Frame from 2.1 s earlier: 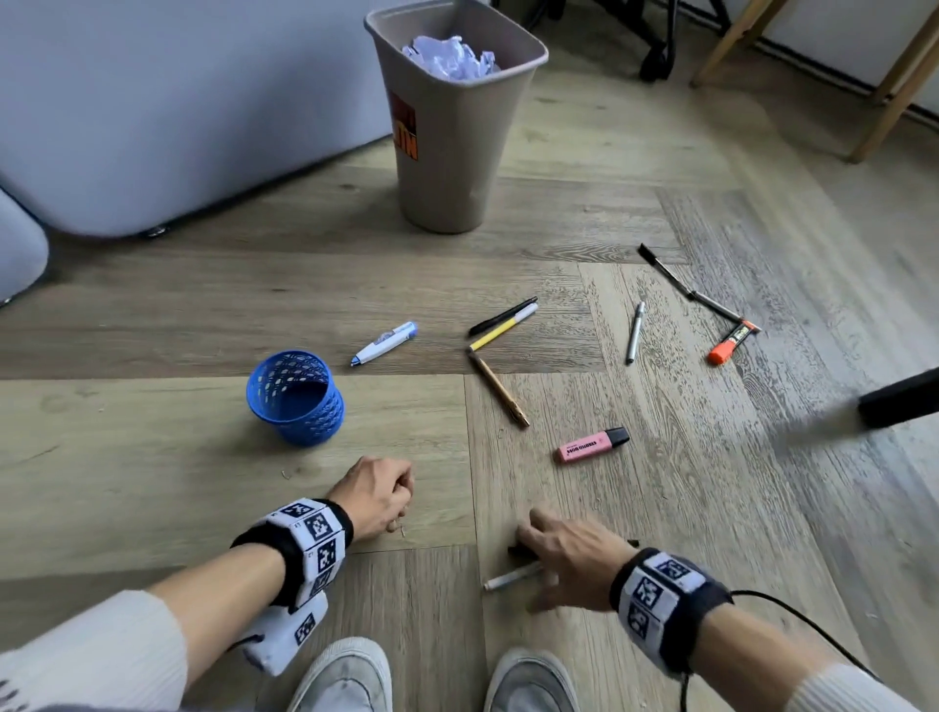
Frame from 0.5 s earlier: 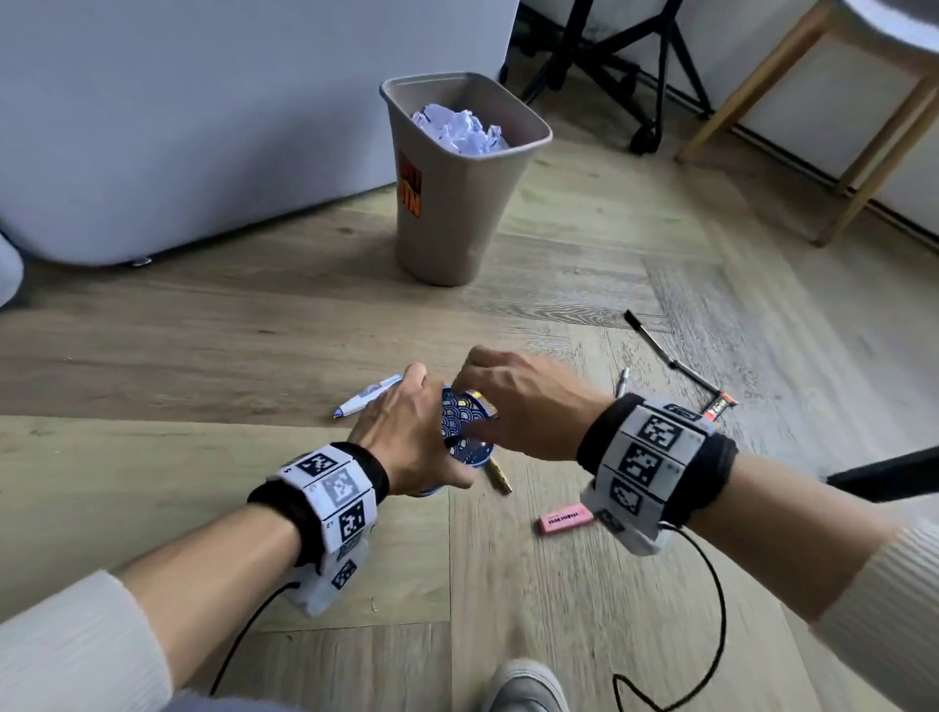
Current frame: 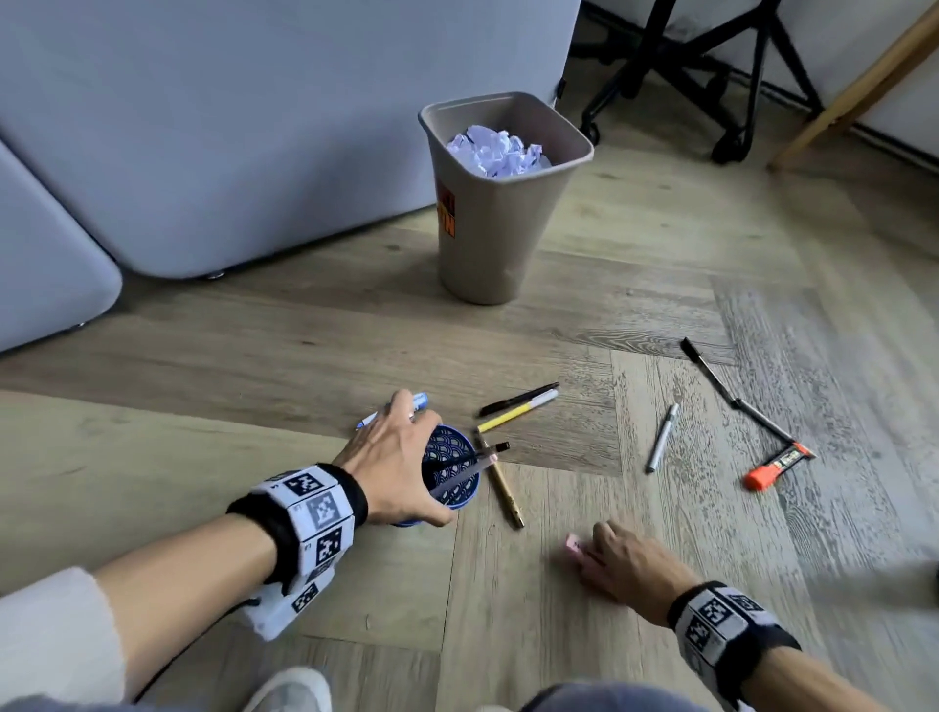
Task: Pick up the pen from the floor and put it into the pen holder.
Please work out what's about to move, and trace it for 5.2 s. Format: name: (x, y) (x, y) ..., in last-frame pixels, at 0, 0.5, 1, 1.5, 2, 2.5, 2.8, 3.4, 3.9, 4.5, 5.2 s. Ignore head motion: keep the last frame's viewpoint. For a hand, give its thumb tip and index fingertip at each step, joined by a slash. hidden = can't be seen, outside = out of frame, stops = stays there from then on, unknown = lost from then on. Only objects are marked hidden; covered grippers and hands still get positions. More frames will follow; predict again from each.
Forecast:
blue mesh pen holder: (449, 468) (527, 302) (560, 295) (520, 351) (394, 418) (424, 428) (415, 429) (403, 432) (380, 451) (335, 424) (564, 393)
pink highlighter: (575, 546) (574, 453) (574, 380) stops
gold pen: (502, 483) (502, 483) (502, 483) (502, 483) (502, 483) (549, 382) (561, 397) (498, 356) (543, 365) (600, 377) (600, 377)
yellow and white pen: (516, 411) (516, 411) (516, 411) (516, 411) (516, 411) (516, 411) (547, 410) (502, 370) (543, 375) (590, 381) (590, 381)
black pen: (518, 399) (518, 399) (518, 399) (518, 399) (518, 399) (518, 399) (518, 399) (491, 362) (549, 367) (619, 372) (619, 372)
blue and white correction pen: (393, 411) (393, 411) (393, 411) (393, 411) (393, 411) (393, 411) (393, 411) (393, 411) (393, 411) (421, 397) (596, 401)
left hand: (451, 522)/(433, 444) (541, 336)/(520, 294) (596, 155)/(536, 98) (536, 397)/(522, 313) (407, 463)/(390, 398) (433, 477)/(419, 402) (427, 478)/(412, 400) (418, 477)/(399, 406) (401, 489)/(390, 425) (359, 464)/(321, 426) (570, 443)/(548, 379)
right hand: (569, 559)/(595, 552) (518, 305)/(523, 306) (595, 284)/(586, 288) (549, 342)/(548, 350) (471, 425)/(503, 427) (538, 390)/(546, 394) (545, 409)/(571, 415) (499, 379)/(514, 377) (395, 434)/(396, 426) (436, 403)/(439, 399) (649, 429)/(661, 429)

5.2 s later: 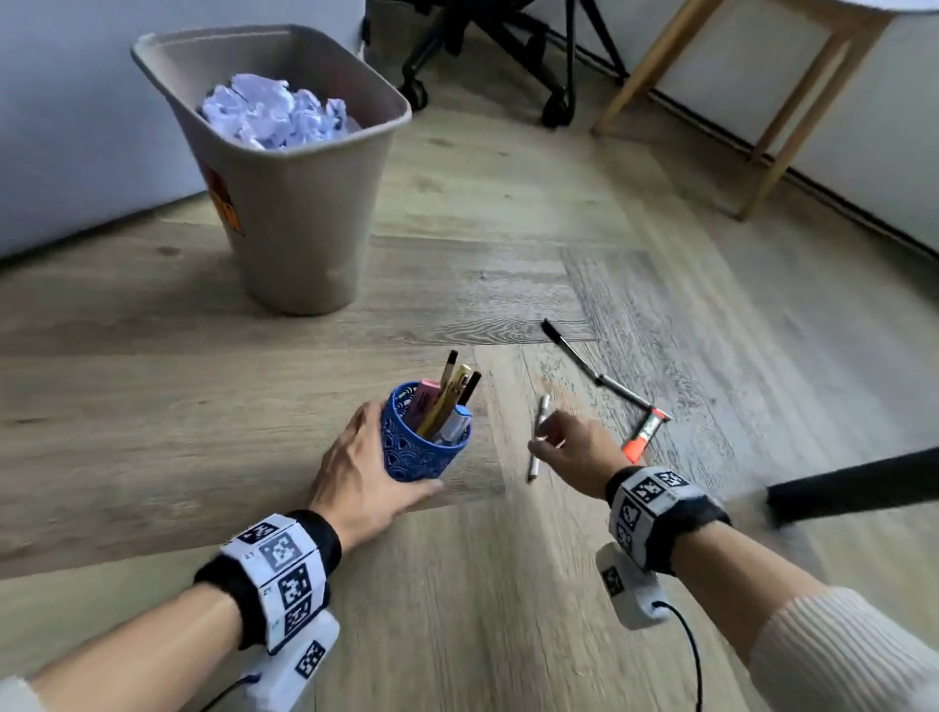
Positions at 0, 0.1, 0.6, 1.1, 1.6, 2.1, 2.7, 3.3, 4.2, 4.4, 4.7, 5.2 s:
blue mesh pen holder: (423, 435) (433, 416) (445, 408) (449, 408) (450, 406) (454, 408) (483, 472) (456, 463) (360, 439) (317, 428) (267, 411) (286, 229)
silver pen: (538, 436) (538, 436) (575, 372) (648, 389) (584, 344) (569, 342) (528, 486) (499, 465) hidden hidden hidden hidden
gray pen with black tip: (625, 392) (625, 392) (625, 392) (618, 438) (582, 360) (571, 363) (480, 469) (321, 392) stops
clear pen with black cap: (569, 349) (569, 349) (569, 349) (569, 349) (569, 349) (555, 299) hidden hidden hidden hidden hidden hidden
orange highlighter: (644, 435) (644, 435) (644, 435) (644, 435) (644, 435) (644, 435) (644, 435) (630, 441) (363, 374) (397, 408) (327, 418) (327, 418)
left hand: (442, 490)/(403, 412) (451, 469)/(414, 395) (457, 453)/(431, 376) (461, 453)/(428, 376) (464, 452)/(431, 375) (466, 451)/(435, 377) (485, 522)/(478, 446) (470, 514)/(438, 429) (392, 479)/(353, 408) (349, 481)/(305, 400) (300, 464)/(250, 383) (330, 320)/(288, 178)
right hand: (527, 439)/(538, 434) (533, 445)/(556, 437) (581, 392)/(578, 390) (631, 407)/(655, 419) (556, 349)/(580, 359) (552, 345)/(555, 356) (515, 434)/(510, 414) (629, 471)/(657, 459) (349, 407)/(359, 390) (326, 414)/(335, 378) (327, 379)/(351, 326) (320, 249)/(324, 239)

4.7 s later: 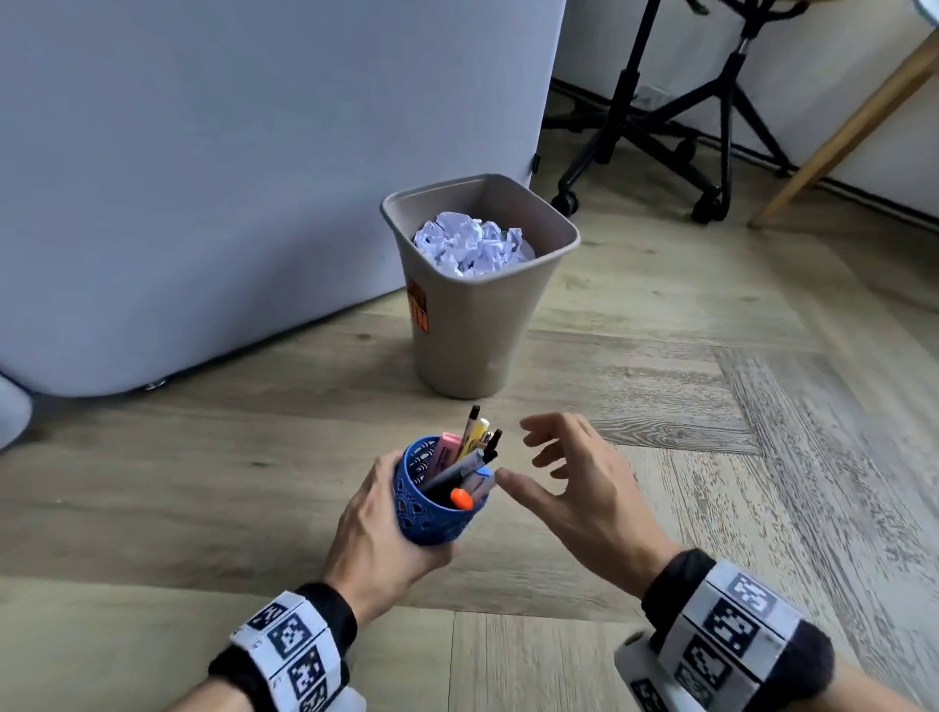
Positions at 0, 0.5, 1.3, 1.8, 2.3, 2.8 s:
blue mesh pen holder: (437, 495) (492, 357) hidden hidden hidden hidden
left hand: (458, 550)/(427, 467) (520, 437)/(495, 314) unknown
right hand: (498, 478)/(519, 430) (523, 380)/(518, 363) unknown

